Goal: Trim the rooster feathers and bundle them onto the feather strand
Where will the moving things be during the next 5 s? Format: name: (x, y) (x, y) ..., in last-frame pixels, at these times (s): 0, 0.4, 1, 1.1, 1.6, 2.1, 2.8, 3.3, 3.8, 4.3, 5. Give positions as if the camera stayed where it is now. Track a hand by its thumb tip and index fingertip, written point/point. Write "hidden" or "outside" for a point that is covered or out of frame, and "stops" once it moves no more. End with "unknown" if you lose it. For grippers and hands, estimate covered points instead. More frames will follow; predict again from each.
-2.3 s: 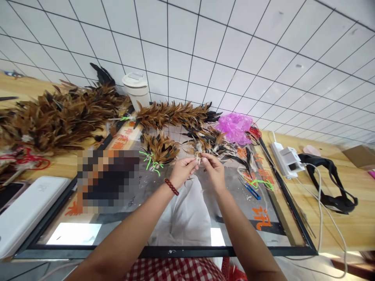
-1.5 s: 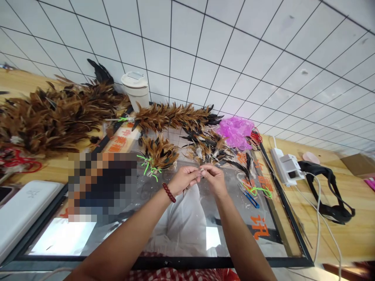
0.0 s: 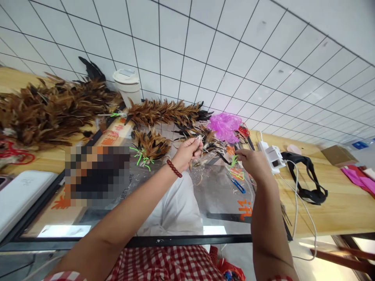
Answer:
small bunch of brown feathers: (197, 148) (194, 133) (199, 137) (196, 135) (209, 190) (205, 143) (203, 139) (206, 140) (198, 136) (207, 143) (210, 139)
short neon green tie: (234, 160) (243, 156) (205, 138) (206, 132) (256, 134) (213, 136) (210, 134) (207, 134) (203, 134) (207, 137) (211, 140)
spare neon green ties: (234, 162) (241, 157) (205, 140) (205, 133) (200, 191) (199, 197) stops
left hand: (202, 139)/(200, 146) (200, 125)/(198, 132) (205, 129)/(203, 137) (203, 130)/(201, 138) (213, 190)/(206, 189) (213, 137)/(209, 145) (211, 132)/(206, 143) (215, 137)/(210, 146) (199, 130)/(198, 139) (208, 151)/(204, 160) (213, 147)/(209, 154)
right hand: (240, 156)/(235, 153) (244, 155)/(239, 157) (210, 131)/(206, 132) (218, 131)/(214, 131) (260, 136)/(257, 136) (221, 137)/(214, 138) (213, 138)/(206, 132) (212, 138)/(209, 138) (212, 137)/(207, 139) (214, 141)/(208, 144) (215, 136)/(210, 139)

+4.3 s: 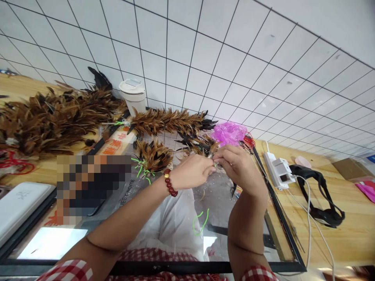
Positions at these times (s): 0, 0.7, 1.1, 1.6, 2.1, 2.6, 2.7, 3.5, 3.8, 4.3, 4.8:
small bunch of brown feathers: (212, 160) (215, 156) (204, 153) (203, 153) (204, 154) (205, 155) (206, 153) (203, 154) (202, 156) (204, 155) (206, 155)
short neon green tie: (212, 156) (217, 161) (208, 143) (198, 137) (211, 140) (208, 147) (210, 144) (206, 146) (207, 147) (207, 146) (205, 149)
left hand: (213, 169)/(208, 178) (219, 165)/(214, 171) (210, 142)/(210, 149) (209, 142)/(208, 143) (210, 148)/(208, 159) (208, 150)/(204, 161) (208, 148)/(204, 160) (207, 144)/(208, 153) (211, 147)/(209, 153) (206, 145)/(209, 146) (200, 149)/(208, 144)
right hand: (220, 158)/(213, 161) (221, 154)/(215, 157) (220, 148)/(215, 139) (214, 146)/(213, 149) (215, 146)/(213, 146) (214, 146)/(210, 145) (214, 146)/(212, 140) (213, 147)/(209, 148) (208, 153)/(209, 139) (209, 149)/(210, 147) (210, 147)/(207, 142)

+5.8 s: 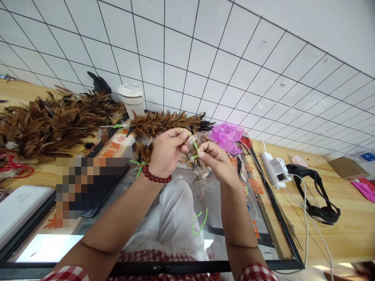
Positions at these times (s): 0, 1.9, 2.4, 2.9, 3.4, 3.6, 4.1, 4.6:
small bunch of brown feathers: hidden hidden hidden (196, 151) (195, 151) (193, 151) (182, 153) (183, 155)
left hand: (192, 134)/(189, 137) (163, 134)/(163, 131) (191, 130)/(190, 130) (195, 147)/(194, 147) (193, 146)/(191, 145) (194, 147)/(192, 144) (183, 145)/(182, 147) (186, 151)/(185, 151)
right hand: (199, 153)/(200, 154) (214, 155)/(210, 155) (192, 159)/(194, 160) (199, 152)/(202, 154) (196, 156)/(198, 156) (196, 156)/(197, 157) (204, 155)/(202, 152) (200, 158)/(198, 160)

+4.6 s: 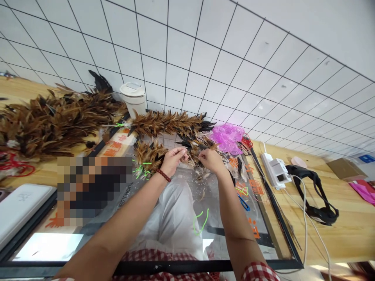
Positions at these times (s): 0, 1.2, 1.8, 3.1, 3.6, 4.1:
right hand: (201, 158)/(199, 160) (194, 151)/(194, 150) (193, 153)/(191, 155) (206, 151)/(201, 149) (187, 159)/(184, 159) (191, 151)/(190, 152)

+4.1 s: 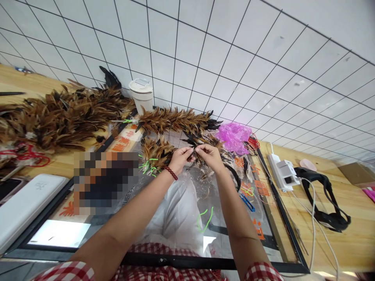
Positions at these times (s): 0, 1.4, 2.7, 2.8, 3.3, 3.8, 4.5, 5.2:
left hand: (195, 150)/(194, 152) (193, 148)/(192, 149) (188, 144)/(188, 147) (188, 145)/(188, 147) (188, 144)/(187, 147) (188, 144)/(188, 147) (192, 148)/(192, 149) (197, 152)/(197, 156)
right hand: (197, 149)/(196, 150) (194, 151)/(198, 146) (185, 175)/(182, 171) (186, 174)/(183, 174) (185, 175)/(182, 170) (188, 159)/(189, 157) (188, 152)/(198, 152) (195, 149)/(196, 152)

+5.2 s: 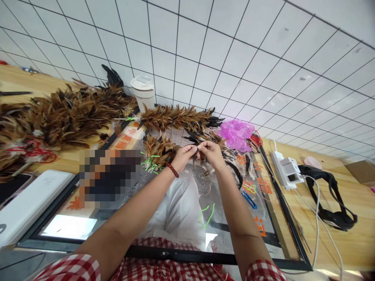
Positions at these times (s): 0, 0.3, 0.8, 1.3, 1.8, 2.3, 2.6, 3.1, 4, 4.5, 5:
left hand: (199, 149)/(199, 153) (197, 148)/(196, 151) (194, 144)/(193, 149) (195, 145)/(194, 148) (197, 148)/(196, 150) (197, 148)/(197, 148) (200, 150)/(199, 153) (201, 152)/(199, 156) (195, 146)/(195, 147) (194, 145)/(192, 146) (198, 149)/(196, 153)
right hand: (197, 146)/(198, 149) (205, 150)/(205, 151) (208, 153)/(208, 156) (211, 150)/(205, 148) (207, 153)/(205, 148) (204, 153)/(203, 156) (201, 149)/(199, 151) (200, 148)/(197, 150) (200, 150)/(195, 151) (196, 150)/(193, 149) (200, 146)/(197, 148)

